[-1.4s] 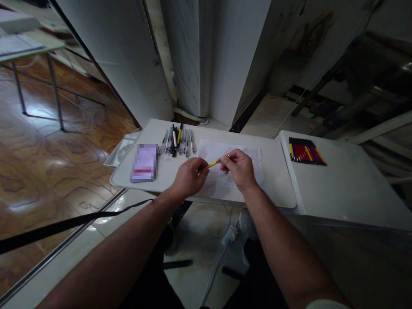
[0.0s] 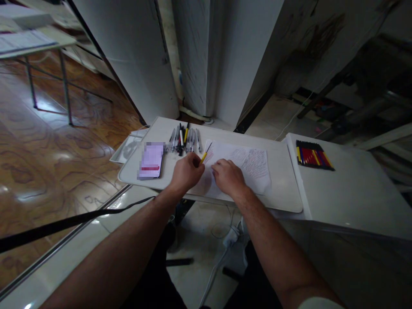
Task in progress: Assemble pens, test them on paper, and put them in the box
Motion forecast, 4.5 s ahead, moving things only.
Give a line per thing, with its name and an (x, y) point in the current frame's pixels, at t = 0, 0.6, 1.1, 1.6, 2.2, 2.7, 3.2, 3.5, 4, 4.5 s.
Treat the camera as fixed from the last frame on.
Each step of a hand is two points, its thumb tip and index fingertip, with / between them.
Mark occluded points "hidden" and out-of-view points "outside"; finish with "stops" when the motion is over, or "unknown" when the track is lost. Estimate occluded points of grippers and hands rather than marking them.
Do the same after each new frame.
yellow pen: (203, 158) (206, 159) (209, 161) (217, 166) (217, 165) (217, 165) (217, 164) (212, 160) (213, 160) (217, 162)
black pen grip tip: (232, 169) (232, 169) (232, 169) (232, 169) (232, 169) (232, 169) (232, 169) (232, 169) (231, 164) (231, 156)
left hand: (202, 165)/(199, 165) (203, 167)/(201, 167) (205, 168)/(204, 168) (212, 171)/(211, 171) (212, 171)/(211, 171) (212, 171)/(212, 171) (213, 171)/(212, 171) (210, 167)/(209, 167) (211, 168)/(209, 168) (213, 170)/(212, 170)
right hand: (215, 171)/(212, 169) (220, 168)/(216, 168) (230, 159)/(225, 156) (243, 150)/(243, 150) (238, 152)/(238, 152) (231, 156)/(232, 158) (229, 157)/(230, 156) (232, 161)/(233, 161) (230, 167)/(229, 165) (230, 155)/(231, 155)

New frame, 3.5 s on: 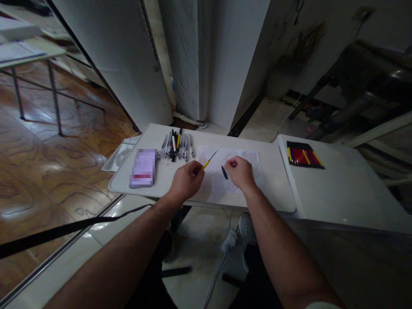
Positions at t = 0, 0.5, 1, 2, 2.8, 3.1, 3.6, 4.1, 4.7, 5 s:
black pen grip tip: (225, 173) (223, 167) (222, 160) (219, 160) (233, 154) (231, 155) (221, 160) (219, 161) (216, 162) (215, 163)
right hand: (225, 164)/(226, 165) (223, 171)/(222, 169) (221, 159)/(223, 159) (219, 160)/(221, 160) (237, 152)/(240, 150) (235, 152)/(238, 150) (226, 156)/(228, 155) (223, 157)/(225, 157) (221, 159)/(223, 157) (220, 160)/(221, 158)

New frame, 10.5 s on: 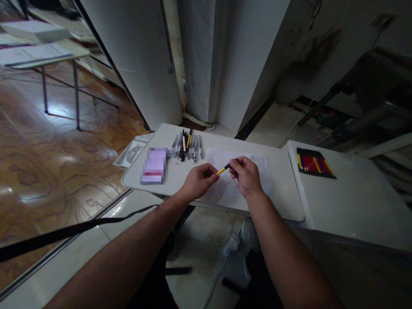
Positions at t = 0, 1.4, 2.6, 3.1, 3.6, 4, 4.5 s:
yellow pen: (221, 171) (222, 171) (231, 166) stops
black pen grip tip: (229, 166) (229, 166) (247, 155) stops
right hand: (230, 160)/(233, 164) (231, 159)/(230, 161) (242, 155)/(241, 156) (242, 155)/(241, 155) (244, 155)/(242, 155) (241, 156)/(240, 156) (239, 157)/(239, 155)

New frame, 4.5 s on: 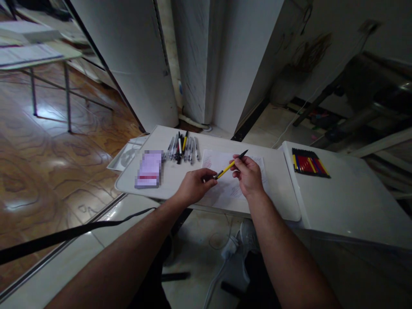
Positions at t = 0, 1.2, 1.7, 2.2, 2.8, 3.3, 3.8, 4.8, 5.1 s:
black pen grip tip: (242, 155) (214, 174) (212, 175) (212, 176) (213, 174) stops
left hand: (215, 180)/(215, 175) (206, 182)/(208, 172) stops
right hand: (235, 159)/(236, 157) (215, 173)/(213, 173) (214, 175)/(210, 175) (214, 175)/(210, 175) (215, 174)/(212, 173) stops

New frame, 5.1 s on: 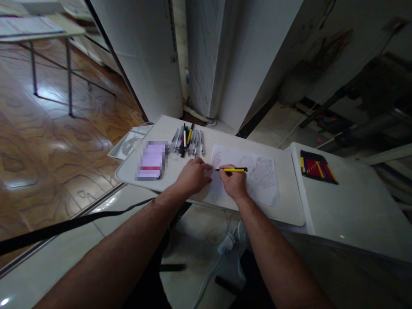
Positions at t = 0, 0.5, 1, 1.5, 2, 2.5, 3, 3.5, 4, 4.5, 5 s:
black pen grip tip: (220, 169) (219, 169) (221, 169) (224, 165) (246, 157) (258, 158) (255, 156) (250, 154) (255, 151) (255, 153) (258, 157)
left hand: (210, 179)/(212, 168) (210, 179)/(212, 168) (210, 179)/(212, 168) (210, 179)/(212, 168) (213, 171)/(214, 170) (225, 180)/(227, 175) (226, 180)/(227, 176) (222, 179)/(223, 175) (228, 180)/(226, 178) stops
right hand: (222, 169)/(219, 168) (222, 169)/(218, 169) (223, 169)/(220, 168) (226, 167)/(224, 163) (244, 165)/(240, 156) (251, 163)/(248, 161) (248, 163)/(246, 161) (242, 160)/(241, 160) (247, 159)/(247, 159) (248, 158)/(254, 157) (249, 160)/(251, 161)

